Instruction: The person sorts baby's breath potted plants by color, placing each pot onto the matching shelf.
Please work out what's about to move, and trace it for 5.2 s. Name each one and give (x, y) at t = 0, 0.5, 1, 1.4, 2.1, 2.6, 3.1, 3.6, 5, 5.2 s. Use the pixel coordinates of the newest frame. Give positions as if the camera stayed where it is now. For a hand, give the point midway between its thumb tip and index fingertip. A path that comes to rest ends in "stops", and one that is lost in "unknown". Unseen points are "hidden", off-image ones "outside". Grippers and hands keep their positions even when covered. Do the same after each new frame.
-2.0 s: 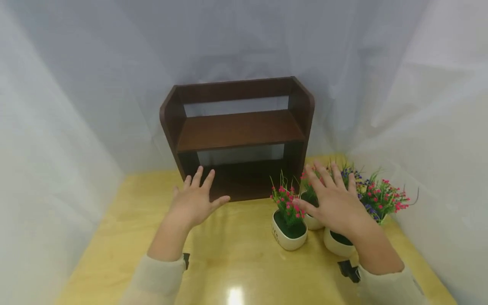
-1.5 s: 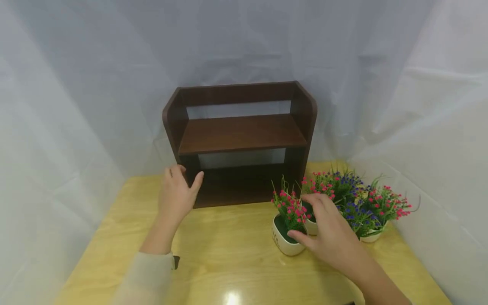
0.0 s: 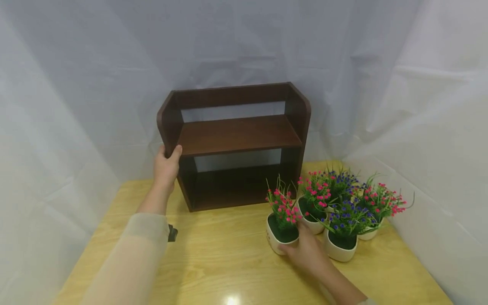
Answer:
pink flower plant in white pot: (283, 225) (263, 213) (240, 199) (235, 194) (221, 189) (216, 184) stops
right hand: (279, 226) (259, 217) (237, 203) (232, 197) (219, 193) (213, 188) (213, 187) (217, 187) (264, 214) (271, 217)

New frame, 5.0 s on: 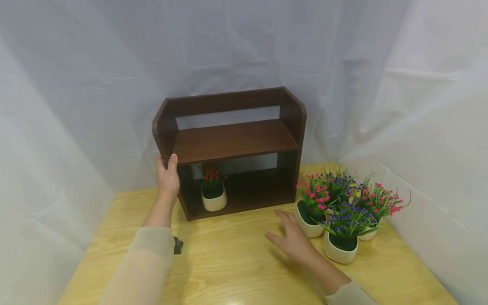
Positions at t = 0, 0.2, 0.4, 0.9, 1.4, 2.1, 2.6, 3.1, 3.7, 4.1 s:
purple flower plant in white pot: (344, 233) (344, 233) (344, 233) (344, 233) (344, 233) (344, 233) (344, 233) (346, 229) (355, 203) (356, 186)
right hand: (264, 219) (271, 222) (278, 228) (299, 246) (325, 250) (337, 239) (331, 235) (329, 231) (341, 208) (340, 193)

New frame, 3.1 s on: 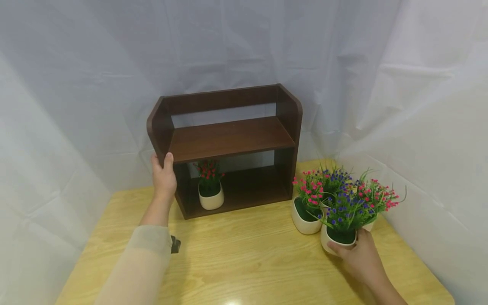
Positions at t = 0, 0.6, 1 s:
purple flower plant in white pot: (342, 225) (351, 200) (352, 182)
right hand: (326, 228) (338, 205) (337, 190)

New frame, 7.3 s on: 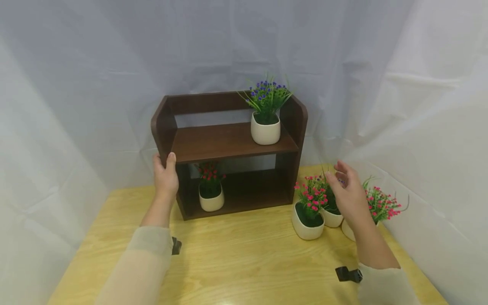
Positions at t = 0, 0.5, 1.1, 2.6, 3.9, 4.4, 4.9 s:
pink flower plant in white pot: (309, 210) (309, 210) (309, 210) (309, 211) (267, 202) (257, 195) (251, 189)
right hand: (324, 166) (333, 197) (316, 216) (303, 215) (266, 207) (255, 200) (245, 196)

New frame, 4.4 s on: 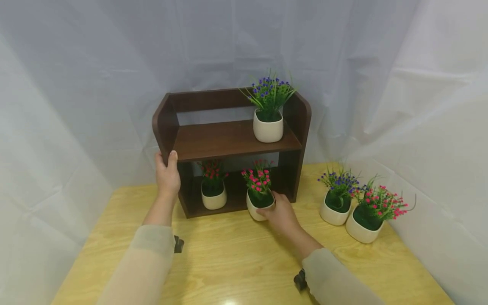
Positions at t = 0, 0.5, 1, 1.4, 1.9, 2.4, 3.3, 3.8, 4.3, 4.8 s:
pink flower plant in white pot: (260, 193) (253, 187) (248, 183) (244, 180) stops
right hand: (258, 199) (248, 194) (242, 189) (240, 185) (240, 185) (241, 185) (276, 199) (308, 209) (327, 207) (330, 204)

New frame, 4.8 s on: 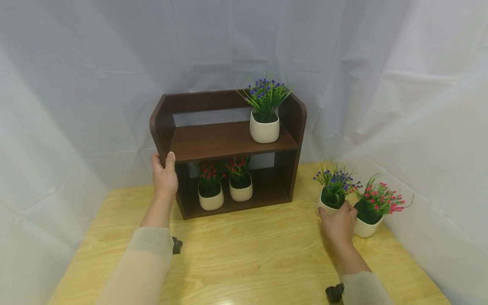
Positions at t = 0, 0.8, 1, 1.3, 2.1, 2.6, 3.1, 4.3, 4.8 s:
purple flower plant in white pot: (333, 195) (333, 195) (333, 195) (333, 194) (331, 189) (330, 179) (313, 168) (225, 138) (213, 128)
right hand: (326, 202) (327, 200) (326, 201) (327, 201) (327, 194) (326, 186) (307, 175) (229, 146) (216, 136)

